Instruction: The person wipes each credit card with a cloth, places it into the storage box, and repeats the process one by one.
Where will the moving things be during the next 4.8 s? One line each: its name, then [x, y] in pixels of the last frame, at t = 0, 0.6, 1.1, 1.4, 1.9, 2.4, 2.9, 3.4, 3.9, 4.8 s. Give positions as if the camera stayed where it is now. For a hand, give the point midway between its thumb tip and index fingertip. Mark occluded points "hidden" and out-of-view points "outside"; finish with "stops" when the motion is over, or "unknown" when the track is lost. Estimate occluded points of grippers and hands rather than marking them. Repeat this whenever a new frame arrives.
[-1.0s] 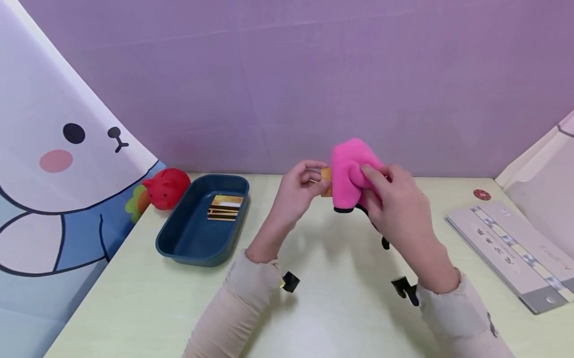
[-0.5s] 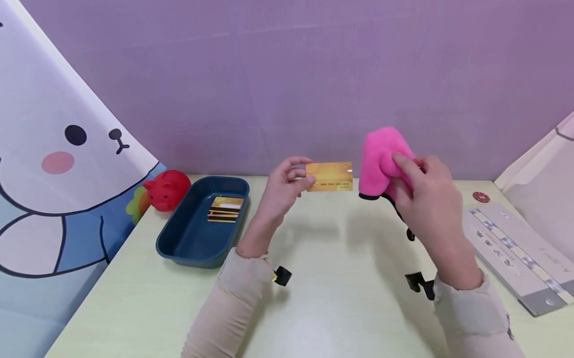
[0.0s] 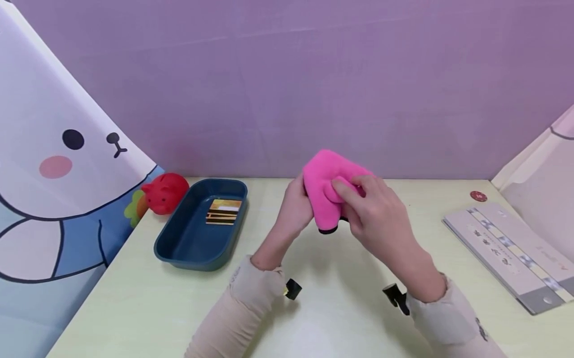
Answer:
pink cloth with black trim: [333, 189] [353, 178] [388, 161] [403, 155] [405, 154] [377, 165] [341, 184] [374, 172] [368, 170] [356, 180]
left hand: [325, 181] [322, 177] [312, 171] [310, 172] [309, 170] [318, 169] [325, 183] [317, 176] [322, 177] [329, 184]
right hand: [339, 191] [362, 181] [399, 164] [415, 158] [420, 156] [386, 169] [347, 189] [384, 173] [377, 175] [363, 184]

